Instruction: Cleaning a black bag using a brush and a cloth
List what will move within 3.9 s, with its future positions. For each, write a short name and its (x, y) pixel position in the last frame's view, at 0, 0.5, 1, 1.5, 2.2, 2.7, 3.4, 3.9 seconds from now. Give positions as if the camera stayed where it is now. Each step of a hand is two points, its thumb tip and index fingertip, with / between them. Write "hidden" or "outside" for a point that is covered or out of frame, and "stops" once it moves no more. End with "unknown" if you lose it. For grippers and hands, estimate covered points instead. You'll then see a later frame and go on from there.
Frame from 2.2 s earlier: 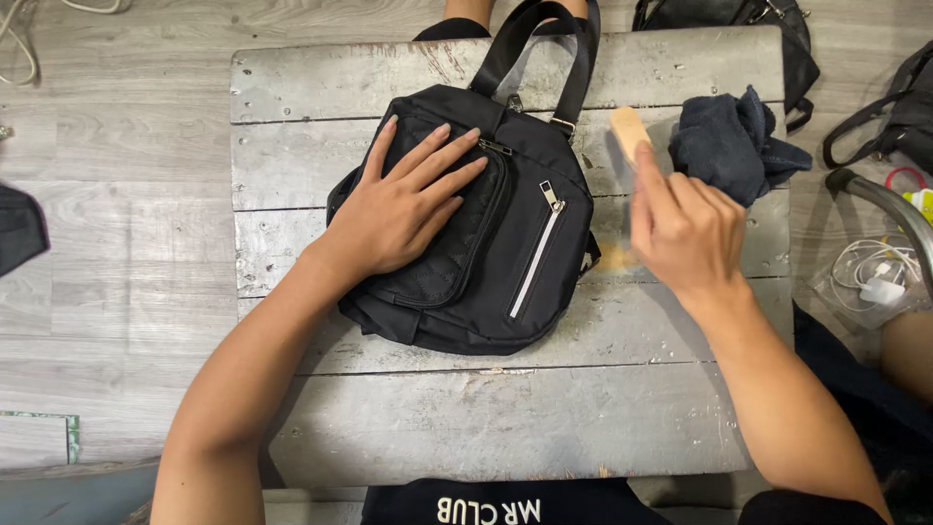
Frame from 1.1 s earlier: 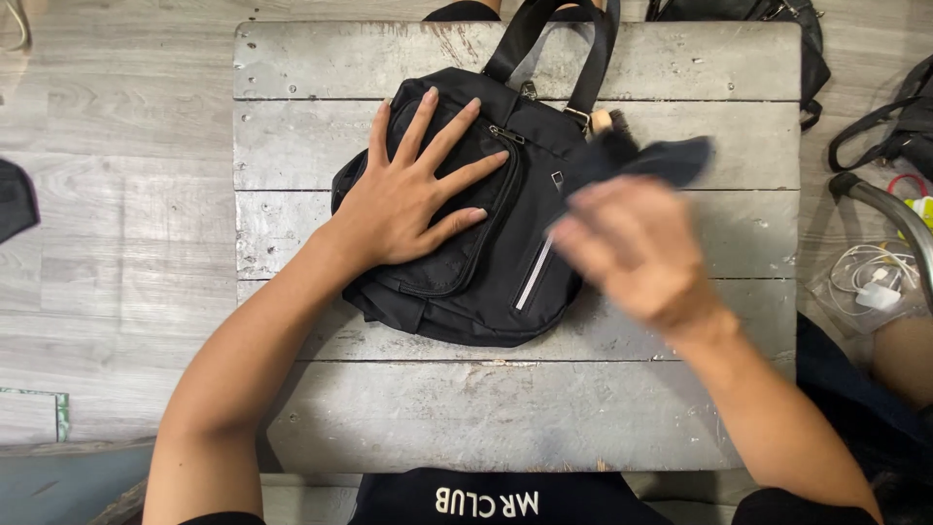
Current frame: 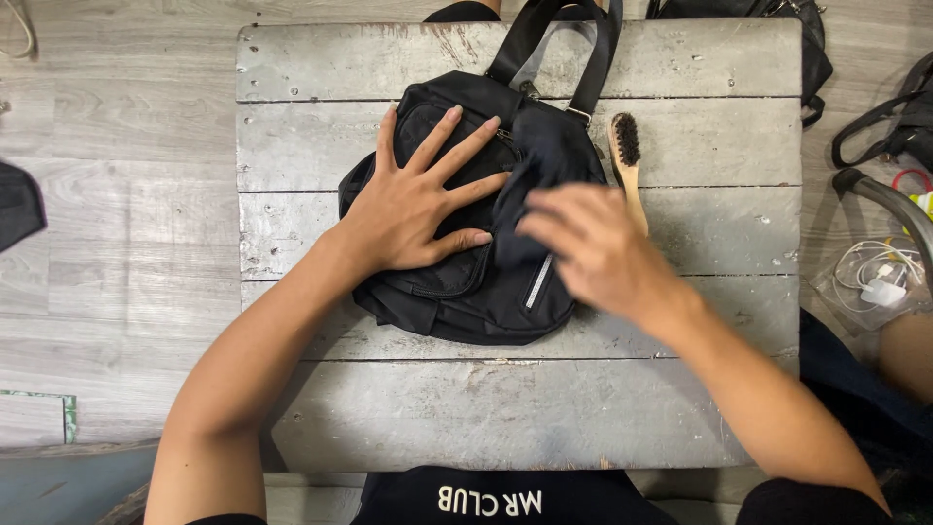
black quilted backpack: (474, 209) (476, 209) (483, 210) (482, 210) (477, 202) (455, 194) stops
wooden-handled brush: (628, 172) (628, 172) (628, 172) (628, 172) (628, 172) (628, 172) (635, 183) (568, 238)
dark blue cloth: (542, 190) (537, 201) (501, 285) (506, 272) (790, 201) (719, 145) stops
left hand: (493, 243)/(510, 175) (494, 234)/(507, 174) (496, 235)/(518, 176) (503, 230)/(519, 174) (497, 216)/(507, 143) (470, 173)/(411, 106) (511, 262)/(523, 237) (495, 221)/(515, 218)
right hand: (569, 238)/(524, 224) (555, 254)/(512, 246) (515, 339)/(483, 322) (518, 339)/(494, 296) (911, 186)/(873, 116) (638, 195)/(675, 166) (638, 211)/(638, 169) (582, 253)/(573, 222)

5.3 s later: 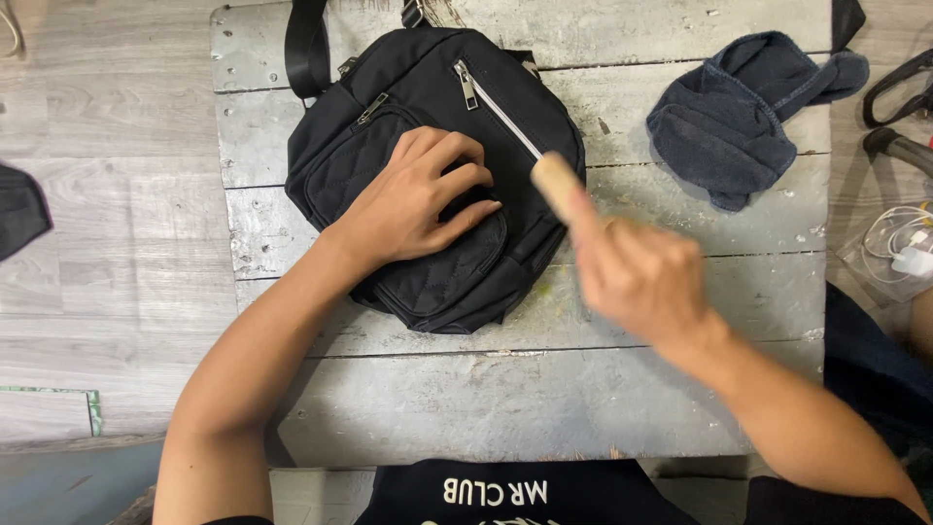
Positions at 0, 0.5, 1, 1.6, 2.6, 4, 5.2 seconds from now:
black quilted backpack: (437, 178) (434, 171) (427, 170) (421, 161) (421, 163) (419, 165) (421, 179)
wooden-handled brush: (571, 204) (560, 219) (483, 317) (526, 256) (540, 229) (501, 280) (478, 309)
left hand: (496, 206)/(486, 184) (499, 252)/(480, 170) (501, 229)/(464, 153) (487, 179)/(450, 139) (484, 177)/(449, 139) (486, 178)/(451, 141) (455, 162)/(414, 134)
right hand: (592, 214)/(561, 172) (589, 242)/(587, 201) (511, 315)/(481, 309) (542, 262)/(545, 267) (556, 245)/(538, 220) (526, 284)/(498, 267) (529, 308)/(486, 306)

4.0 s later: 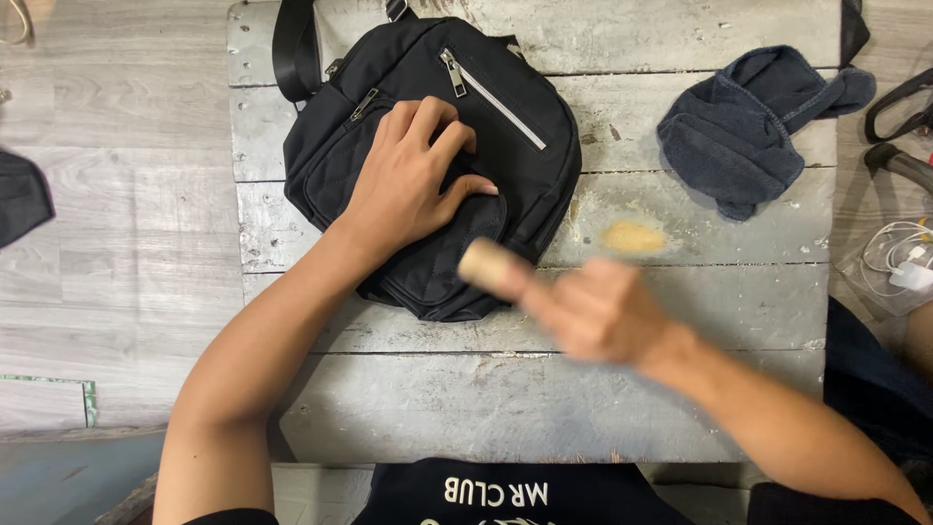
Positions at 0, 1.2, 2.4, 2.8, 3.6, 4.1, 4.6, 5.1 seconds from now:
black quilted backpack: (433, 168) (434, 182) (495, 198) (503, 198) (513, 181) stops
wooden-handled brush: (512, 281) (491, 311) (478, 334) (507, 288) (500, 304) (552, 228) (598, 166) (520, 242)
left hand: (498, 182)/(465, 145) (468, 166)/(429, 137) (459, 135)/(489, 140) (475, 165)/(481, 167) (469, 182)/(435, 207) (476, 154)/(480, 119) (481, 159)/(481, 110) (481, 160)/(480, 109)
right hand: (535, 287)/(508, 269) (536, 311)/(496, 307) (507, 355)/(474, 331) (537, 307)/(508, 285) (533, 316)/(499, 297) (562, 249)/(553, 207) (607, 184)/(596, 157) (536, 262)/(517, 223)

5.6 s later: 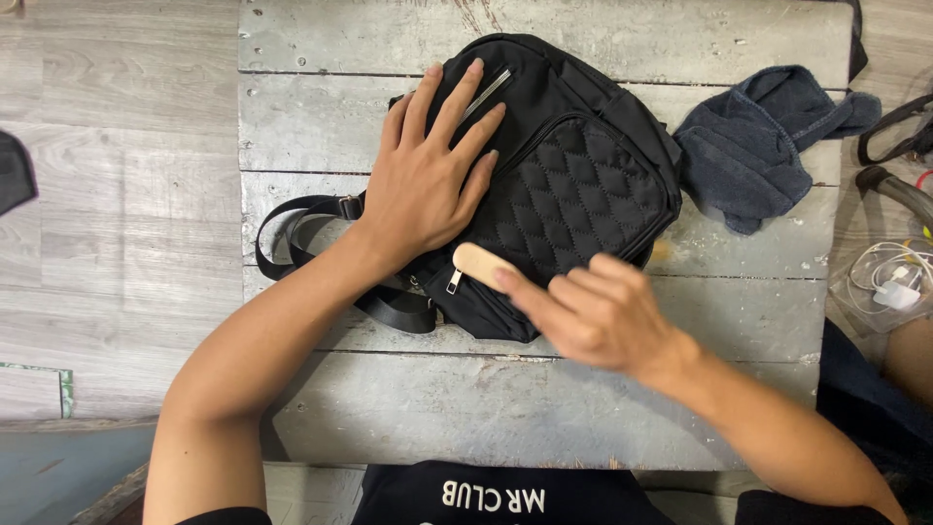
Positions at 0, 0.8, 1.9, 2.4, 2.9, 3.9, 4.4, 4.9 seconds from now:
wooden-handled brush: (500, 279) (535, 222) (548, 262) (629, 182) (533, 298) (647, 188) (576, 255) (529, 311)
left hand: (495, 155)/(501, 107) (457, 154)/(495, 108) (482, 143)/(500, 108) (498, 148)/(497, 106) (494, 146)/(496, 102) (488, 136)/(490, 93) stops
right hand: (523, 290)/(503, 268) (551, 235)/(538, 200) (571, 274)/(553, 251) (644, 201)/(639, 173) (558, 312)/(537, 290) (668, 206)/(651, 180) (595, 268)/(571, 234) (564, 323)/(533, 304)

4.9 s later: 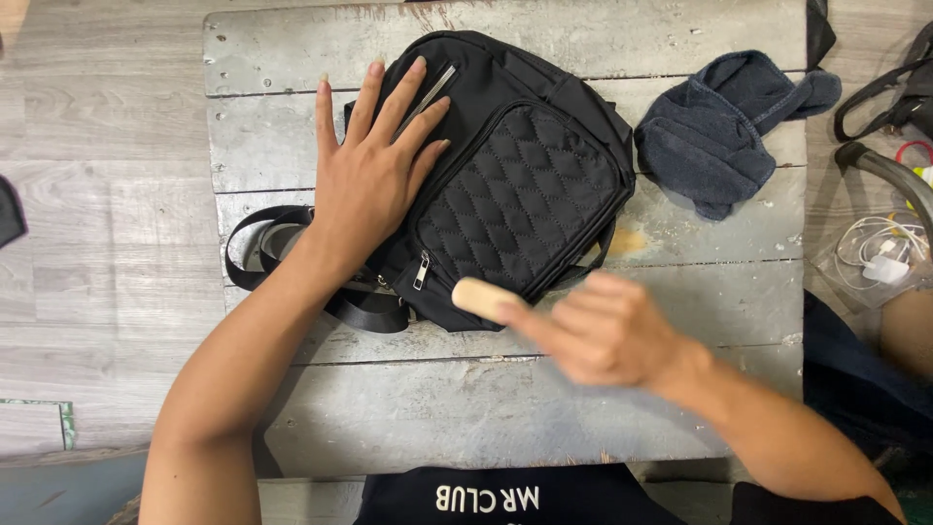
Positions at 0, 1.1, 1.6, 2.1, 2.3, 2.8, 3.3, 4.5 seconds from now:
wooden-handled brush: (503, 311) (495, 281) (639, 162) (653, 168) stops
right hand: (537, 320)/(502, 303) (526, 282)/(497, 271) (665, 189)/(681, 148) (684, 163)/(688, 130) (684, 157)/(749, 70) (675, 158)/(703, 92) stops

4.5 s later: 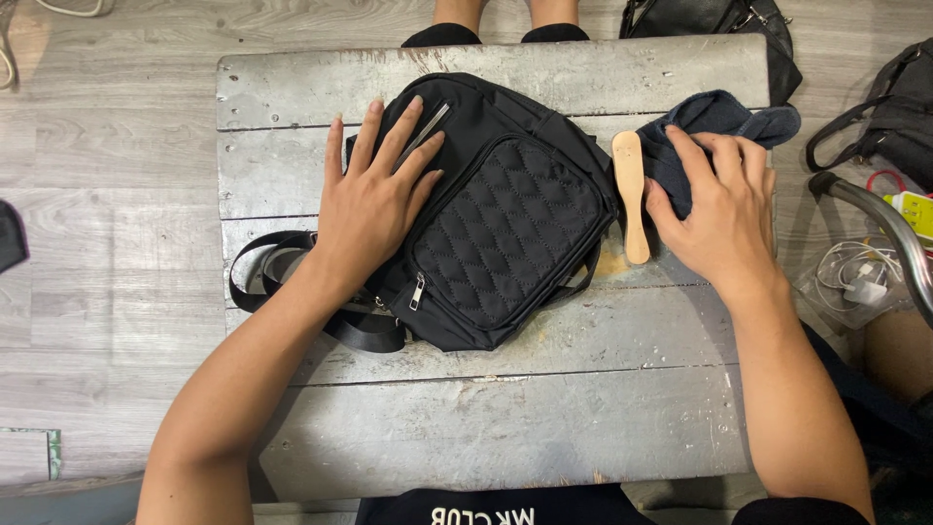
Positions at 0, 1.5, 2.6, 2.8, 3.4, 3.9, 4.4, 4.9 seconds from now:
wooden-handled brush: (631, 197) (627, 188) (617, 171) stops
dark blue cloth: (709, 152) (709, 152) (525, 256) (515, 259) (521, 235) (546, 200) (524, 234) (521, 237)
right hand: (650, 187)/(671, 130) (625, 223)/(637, 198) (494, 331)/(482, 290) (494, 317)/(467, 291) (509, 281)/(482, 269) (535, 253)/(510, 236) (501, 298)/(474, 288) (509, 296)/(485, 282)

